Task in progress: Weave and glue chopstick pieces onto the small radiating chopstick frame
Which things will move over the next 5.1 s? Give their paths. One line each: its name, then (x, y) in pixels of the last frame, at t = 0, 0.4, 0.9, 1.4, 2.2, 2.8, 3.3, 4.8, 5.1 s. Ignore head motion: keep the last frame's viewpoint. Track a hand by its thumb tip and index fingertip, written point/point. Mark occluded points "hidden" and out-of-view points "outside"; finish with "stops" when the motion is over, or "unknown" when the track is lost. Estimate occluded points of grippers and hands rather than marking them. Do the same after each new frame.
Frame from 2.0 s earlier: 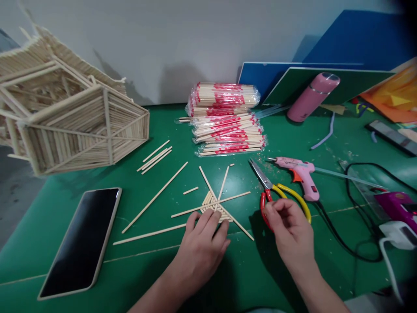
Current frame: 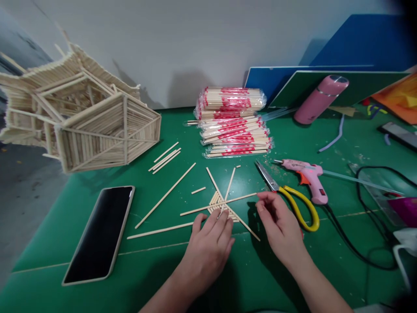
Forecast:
left hand: (234, 237)/(235, 221) (239, 236)/(241, 220) (231, 231)/(235, 215) (235, 250)/(236, 284) (266, 300)/(257, 301) (222, 236)/(223, 217) (221, 232)/(223, 219) (226, 232)/(235, 219) (229, 232)/(235, 219)
right hand: (260, 207)/(258, 198) (266, 208)/(265, 196) (266, 210)/(266, 197) (312, 242)/(307, 235) (272, 216)/(271, 221) (260, 201)/(260, 207) unknown

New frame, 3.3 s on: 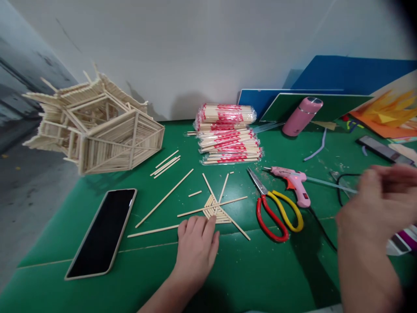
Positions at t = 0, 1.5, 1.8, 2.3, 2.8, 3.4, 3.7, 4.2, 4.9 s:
left hand: (214, 230)/(217, 219) (219, 231)/(228, 220) (222, 232)/(227, 220) (224, 231)/(229, 218) (223, 233)/(229, 219) (224, 233)/(228, 219) (224, 232)/(229, 219) (223, 232)/(229, 218) (215, 230)/(218, 220)

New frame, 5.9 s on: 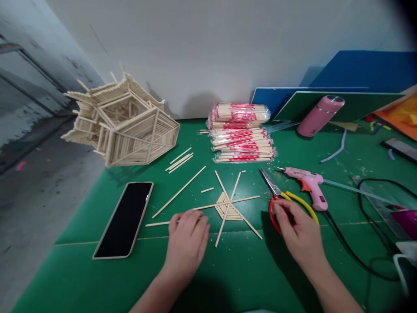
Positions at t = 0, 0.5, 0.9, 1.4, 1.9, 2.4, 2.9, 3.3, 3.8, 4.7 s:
long wooden chopstick: (167, 223) (173, 236) (170, 242) (169, 253) (167, 258) stops
short chopstick piece: (207, 190) (207, 190) (207, 190) (207, 190) (207, 190) (207, 190) (207, 190) (207, 190) (207, 183) (192, 207)
left hand: (208, 227)/(211, 220) (188, 233)/(195, 232) (188, 238)/(193, 235) (183, 242)/(193, 228) (213, 244)/(209, 249) (215, 228)/(214, 235) (205, 233)/(203, 238) (201, 203)/(200, 201) (205, 181)/(203, 186) (192, 210)/(192, 212)
right hand: (276, 211)/(274, 205) (287, 216)/(288, 207) (273, 234)/(269, 220) (256, 252)/(249, 238) (259, 232)/(255, 217) (256, 237)/(248, 220) (255, 217)/(249, 208) (249, 214)/(244, 214) (253, 219)/(252, 223) (291, 210)/(293, 202)

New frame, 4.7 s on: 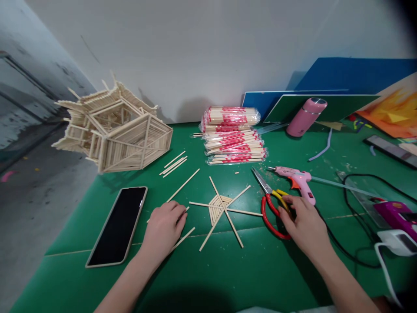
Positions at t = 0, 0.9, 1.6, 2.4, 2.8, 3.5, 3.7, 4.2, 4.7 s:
pink hot glue gun: (299, 178) (299, 176) (325, 176) stops
red and yellow handled scissors: (278, 203) (291, 209) stops
left hand: (186, 213)/(186, 215) (210, 232)/(210, 236) (213, 226)/(214, 225) (204, 244)/(219, 231) (220, 242)/(227, 227) (226, 227)/(226, 221) (223, 225)/(225, 220) (228, 238)/(232, 223) (227, 223)/(228, 219)
right hand: (282, 208)/(284, 200) (308, 194)/(313, 187) (308, 190)/(314, 182) (216, 242)/(211, 230) (228, 235)/(220, 232) (234, 226)/(230, 234) (238, 220)/(234, 225) (232, 229)/(229, 234) (236, 227)/(233, 234)

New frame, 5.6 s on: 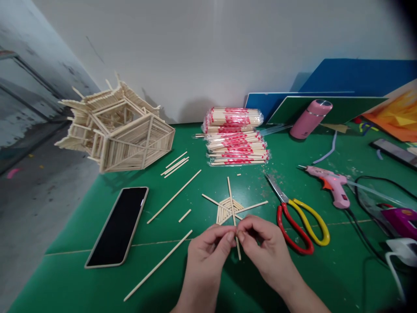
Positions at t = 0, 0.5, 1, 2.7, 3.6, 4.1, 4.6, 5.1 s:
left hand: (237, 236)/(237, 230) (233, 229)/(234, 228) (235, 238)/(241, 227) (220, 243)/(219, 234) (210, 219)/(208, 224) (218, 226)/(217, 233) (216, 237)/(214, 240) (204, 235)/(205, 232)
right hand: (239, 235)/(239, 244) (244, 227)/(242, 234) (239, 232)/(235, 238) unknown

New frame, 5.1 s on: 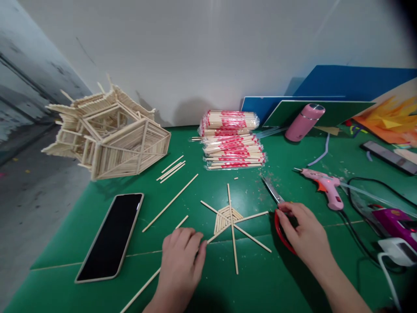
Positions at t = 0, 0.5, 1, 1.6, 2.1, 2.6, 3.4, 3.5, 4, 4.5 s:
long wooden chopstick: (152, 279) (153, 271) (158, 250) (159, 249) (160, 246) stops
tiny chopstick offcut: (237, 178) (237, 178) (237, 178) (240, 184) (242, 231) (228, 231) (229, 226) stops
red and yellow handled scissors: (289, 214) (294, 215) (306, 213) stops
left hand: (202, 243)/(203, 239) (171, 252)/(172, 255) (177, 236)/(179, 239) (181, 239)/(184, 234) (220, 239)/(221, 239) (218, 239)/(218, 250) stops
right hand: (281, 215)/(279, 209) (301, 220)/(301, 214) (263, 194)/(259, 186) (243, 186)/(240, 186) (248, 234)/(242, 230) (233, 235)/(227, 233) (236, 228)/(231, 220) (236, 228)/(231, 220) (236, 230)/(232, 223) (235, 228)/(232, 223)

